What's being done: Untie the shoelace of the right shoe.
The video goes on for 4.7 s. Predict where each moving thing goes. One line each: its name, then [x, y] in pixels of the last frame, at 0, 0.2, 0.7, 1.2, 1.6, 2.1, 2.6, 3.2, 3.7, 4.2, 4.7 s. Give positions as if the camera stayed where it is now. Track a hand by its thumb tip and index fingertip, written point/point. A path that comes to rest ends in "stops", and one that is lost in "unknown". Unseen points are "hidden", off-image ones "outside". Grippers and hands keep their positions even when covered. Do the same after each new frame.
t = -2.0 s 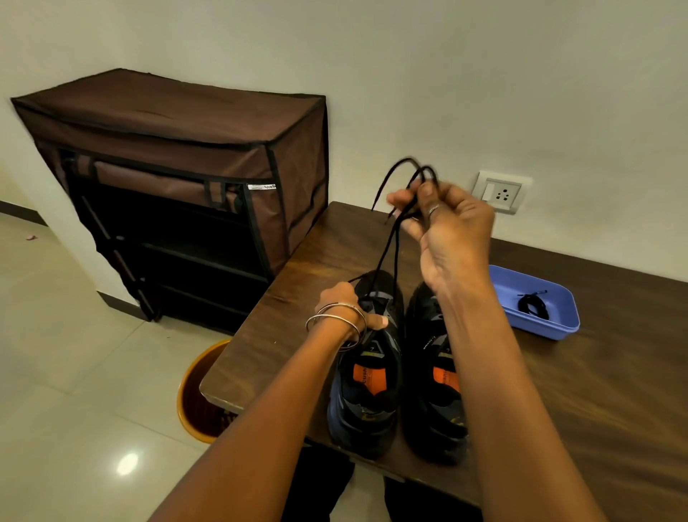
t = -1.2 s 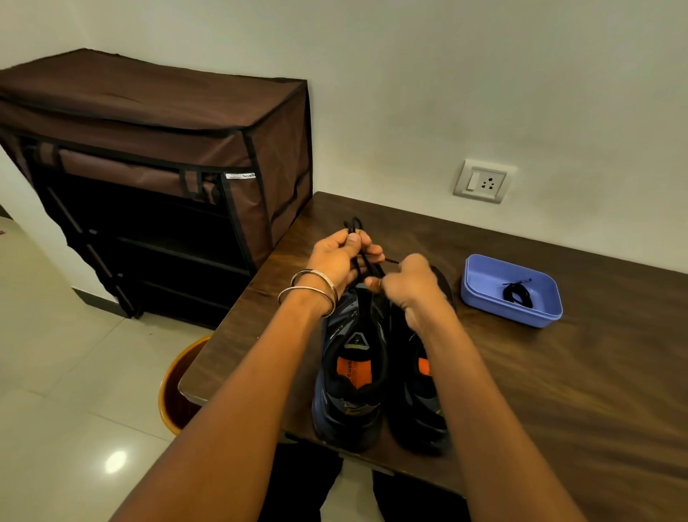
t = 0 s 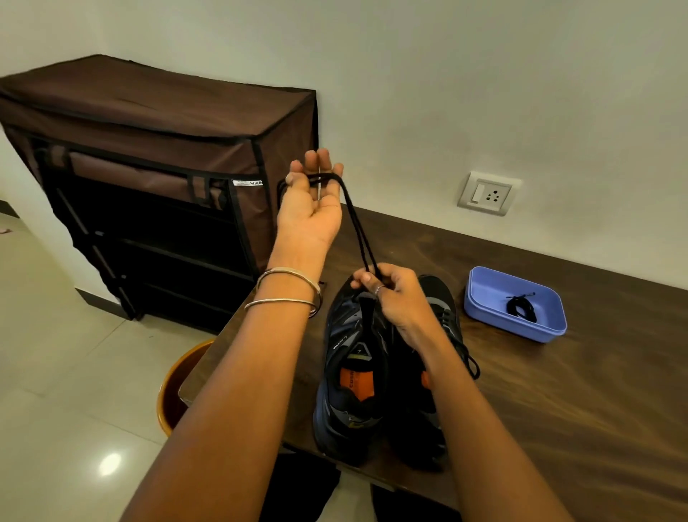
long black shoelace: [344, 194] [353, 218] [365, 259] [394, 234] [400, 242] [390, 247] [383, 263] [381, 262] [364, 278] [366, 306] [356, 307]
left hand: [303, 170]/[301, 162] [310, 217]/[318, 213] [372, 313]/[356, 295] [338, 266]/[328, 268] [374, 259]/[372, 263] [387, 255]/[384, 247] [344, 249]/[361, 246] [348, 256]/[357, 251] [366, 264]/[361, 260] [373, 325]/[350, 304] [362, 322]/[357, 305]
right hand: [364, 276]/[356, 280] [382, 273]/[369, 280] [380, 265]/[367, 270] [415, 239]/[406, 237] [444, 245]/[430, 247] [405, 247]/[396, 237] [417, 275]/[432, 240] [421, 269]/[412, 265] [366, 275]/[359, 266] [380, 309]/[375, 311] [367, 310]/[361, 316]

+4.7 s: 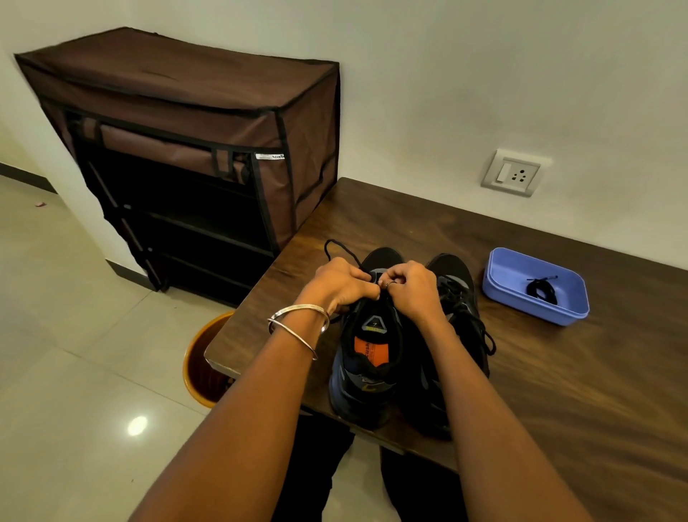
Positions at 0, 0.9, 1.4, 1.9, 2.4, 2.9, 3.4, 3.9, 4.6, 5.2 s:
long black shoelace: [374, 282] [368, 276] [370, 276] [366, 280] [361, 283] [343, 255] [354, 260] [335, 275] [345, 236] [349, 270]
left hand: [380, 296]/[375, 281] [372, 293]/[372, 281] [376, 288]/[372, 279] [366, 281]/[368, 277] [364, 275]/[365, 280] [320, 210]/[326, 207] [363, 266]/[364, 273] [348, 219]/[332, 228] [328, 206]/[334, 206] [348, 275]/[333, 268]
right hand: [385, 285]/[379, 290] [380, 285]/[371, 290] [382, 279]/[372, 283] [377, 280]/[371, 287] [374, 293]/[383, 286] [384, 288]/[410, 292] [378, 303]/[405, 298] stops

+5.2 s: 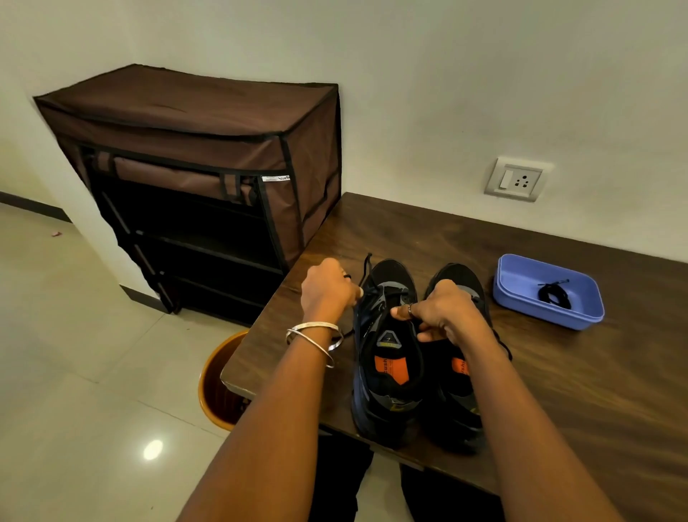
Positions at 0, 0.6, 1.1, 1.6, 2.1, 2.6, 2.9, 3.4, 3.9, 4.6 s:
long black shoelace: [358, 285] [374, 268] [410, 250] [418, 232] [422, 255] [390, 235] [414, 213] [415, 256] [401, 287] [404, 302]
left hand: [358, 290]/[343, 283] [386, 261]/[386, 268] [416, 237]/[417, 221] [356, 223]/[368, 217] [391, 244]/[399, 225] [341, 235]/[344, 232] [387, 234]/[392, 191] [411, 249]/[418, 237] [398, 282]/[399, 286] [395, 298]/[386, 294]
right hand: [389, 312]/[416, 312] [427, 276]/[433, 288] [442, 216]/[410, 220] [493, 204]/[469, 229] [447, 234]/[437, 228] [447, 258]/[434, 251] [422, 249]/[421, 252] [427, 252]/[422, 251] [397, 307]/[409, 296] [414, 321]/[410, 317]

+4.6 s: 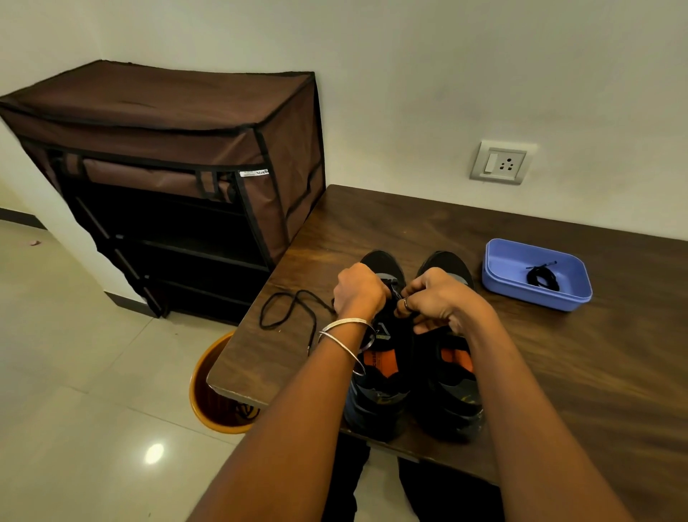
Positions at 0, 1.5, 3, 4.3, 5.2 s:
long black shoelace: [392, 294] [396, 293] [397, 284] [430, 244] [408, 264]
left hand: [384, 289]/[374, 286] [385, 288]/[376, 288] [387, 312]/[363, 262] [391, 317]/[346, 254] [385, 313]/[368, 283]
right hand: [403, 312]/[399, 308] [402, 315]/[394, 312] [404, 286]/[411, 291] [466, 211]/[462, 222] [414, 267]/[405, 265]

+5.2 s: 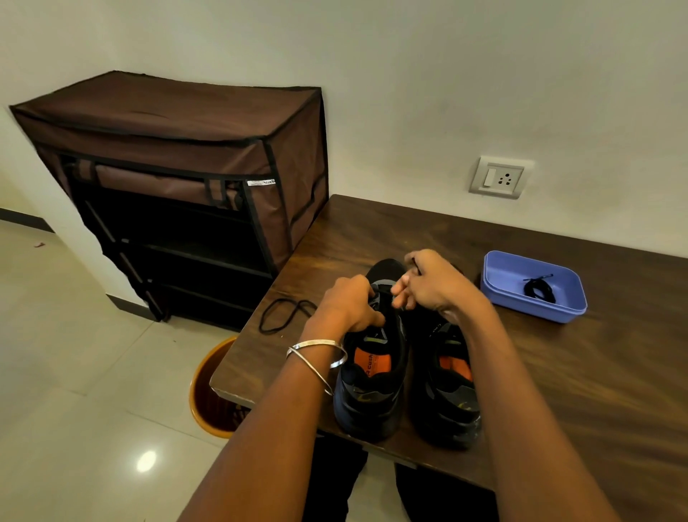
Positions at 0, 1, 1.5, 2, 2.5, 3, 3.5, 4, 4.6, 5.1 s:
long black shoelace: [409, 273] [378, 292] [373, 297] [371, 299] [371, 299] [370, 299] [369, 297] [357, 296] [354, 301] [324, 270]
left hand: [385, 320]/[369, 291] [374, 313]/[367, 295] [374, 308]/[358, 295] [376, 316]/[364, 298] [383, 318]/[365, 301] [377, 317]/[364, 301] [380, 308]/[367, 305] [349, 282]/[351, 288] [356, 305]/[352, 308] [300, 237]/[307, 234]
right hand: [414, 276]/[405, 274] [384, 288]/[382, 288] [376, 298]/[385, 299] [387, 303]/[378, 301] [383, 307]/[373, 302] [380, 307]/[369, 305] [378, 313]/[371, 306] [357, 308]/[383, 309] [363, 322]/[389, 314] [358, 315]/[392, 320]

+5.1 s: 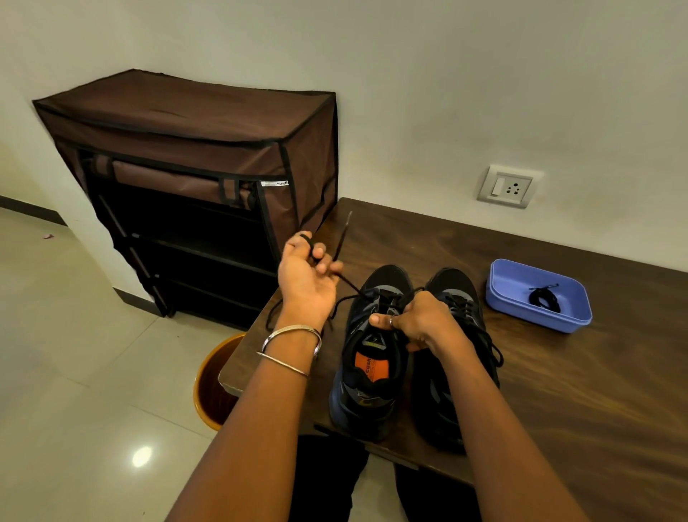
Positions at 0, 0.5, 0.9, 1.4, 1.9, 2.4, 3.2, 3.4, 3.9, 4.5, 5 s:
long black shoelace: [335, 271] [361, 297] [338, 297] [353, 303] [345, 279] [411, 261] [407, 269] [396, 264] [391, 273] [389, 301] [392, 307]
left hand: [314, 238]/[321, 235] [361, 286]/[365, 293] [336, 245]/[330, 258] [357, 304]/[351, 310] [341, 271]/[343, 271] [410, 253]/[418, 278] [399, 274]/[401, 255] [384, 268]/[391, 260] [383, 266]/[391, 247] [385, 296]/[384, 298] [384, 304]/[384, 306]
right hand: [367, 317]/[399, 323] [366, 318]/[396, 323] [368, 317]/[399, 326] [371, 316]/[397, 320] [369, 317]/[394, 318] [417, 229]/[403, 245] [416, 261]/[415, 252] [413, 258]/[413, 247] [412, 271]/[406, 269] [381, 317]/[396, 309] [397, 326]/[397, 324]

